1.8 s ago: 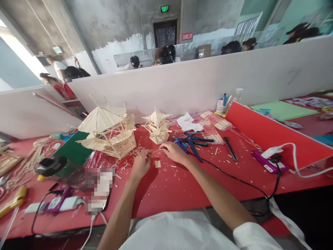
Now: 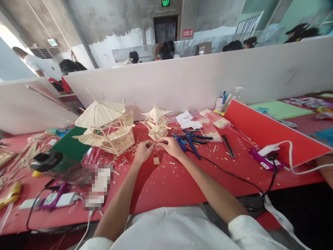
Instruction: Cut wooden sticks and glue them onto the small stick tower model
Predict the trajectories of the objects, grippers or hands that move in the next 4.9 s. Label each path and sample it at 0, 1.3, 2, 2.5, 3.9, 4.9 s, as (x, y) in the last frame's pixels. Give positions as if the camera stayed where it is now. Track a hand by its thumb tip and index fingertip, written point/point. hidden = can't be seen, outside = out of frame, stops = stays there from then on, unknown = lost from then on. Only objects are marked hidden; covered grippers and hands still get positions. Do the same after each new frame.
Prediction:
left hand: (156, 144)/(156, 148) (148, 151)/(152, 151) (160, 146)/(160, 149) (155, 145)/(158, 145) stops
right hand: (158, 144)/(157, 143) (164, 154)/(161, 155) (160, 144)/(162, 144) (159, 146)/(160, 146) stops

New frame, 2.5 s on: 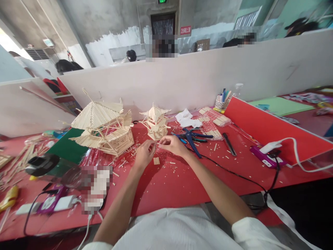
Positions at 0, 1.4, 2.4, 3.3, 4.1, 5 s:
left hand: (155, 145)/(158, 144) (152, 148)/(156, 149) (153, 146)/(156, 147) (153, 148)/(156, 148) (146, 145)/(147, 145) (141, 145)/(143, 143)

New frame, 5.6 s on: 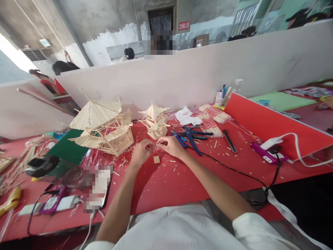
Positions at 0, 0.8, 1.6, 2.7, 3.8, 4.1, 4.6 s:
left hand: (154, 146)/(156, 146) (154, 146)/(155, 147) (152, 147)/(155, 148) (149, 149)/(155, 147) (156, 164)/(155, 157) (155, 163)/(153, 157) (145, 147)/(148, 145)
right hand: (157, 145)/(156, 145) (157, 146)/(155, 146) (156, 146)/(155, 147) (156, 144)/(156, 144) (159, 145)/(158, 146) (160, 148)/(159, 148) (161, 143)/(162, 149)

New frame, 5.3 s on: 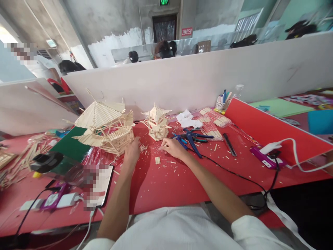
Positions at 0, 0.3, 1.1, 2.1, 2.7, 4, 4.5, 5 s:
left hand: (137, 144)/(140, 139) (149, 144)/(152, 143) (155, 146)/(157, 146) (157, 148)/(157, 150) (145, 144)/(145, 148) (155, 141)/(155, 140) (159, 149)/(158, 138) (158, 150)/(158, 140)
right hand: (160, 148)/(163, 149) (159, 148)/(162, 147) (160, 143)/(157, 144) (159, 145)/(159, 146) (160, 146)/(161, 143) (153, 148)/(154, 148) (158, 145)/(158, 145) (157, 146)/(158, 146)

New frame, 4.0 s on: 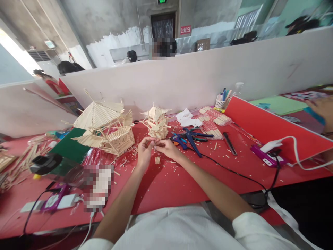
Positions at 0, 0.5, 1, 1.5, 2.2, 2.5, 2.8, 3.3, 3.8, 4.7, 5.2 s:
short wooden stick pieces: (155, 144) (159, 142) (158, 144) (159, 145) (156, 150) (156, 153) hidden hidden hidden hidden hidden
short wooden stick segment: hidden hidden hidden hidden hidden hidden hidden (157, 156) (157, 150) (158, 146) (157, 147)
left hand: (155, 141)/(154, 140) (159, 149)/(158, 138) (157, 149)/(158, 139) (158, 150)/(159, 141) (154, 158)/(157, 152) (155, 162)/(157, 157) (155, 163)/(157, 157) (155, 164)/(158, 158) (157, 154)/(157, 148) (157, 151)/(158, 143) (156, 152)/(158, 144)
right hand: (153, 148)/(154, 148) (158, 145)/(158, 145) (157, 146)/(157, 146) (157, 146)/(157, 147) (158, 151)/(157, 150) (159, 153)/(157, 152) (160, 152)/(157, 152) (161, 152)/(158, 152) (157, 150)/(156, 144) (158, 147)/(158, 140) (157, 148)/(158, 142)

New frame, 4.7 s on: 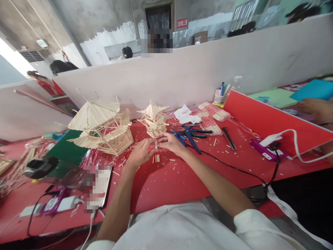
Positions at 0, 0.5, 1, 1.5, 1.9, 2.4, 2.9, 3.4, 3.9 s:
left hand: (155, 150)/(156, 141) (155, 151)/(156, 143) (153, 161)/(157, 155) (153, 164)/(157, 154) (147, 160)/(154, 155) (136, 147)/(139, 143) (157, 164)/(160, 155) (157, 160)/(160, 157) unknown
right hand: (156, 145)/(156, 139) (156, 146)/(156, 140) (157, 148)/(155, 146) (158, 151)/(156, 149) (159, 153)/(156, 151) (160, 157)/(157, 154) (162, 159)/(160, 155) (163, 159)/(162, 158) (201, 121)/(200, 122)

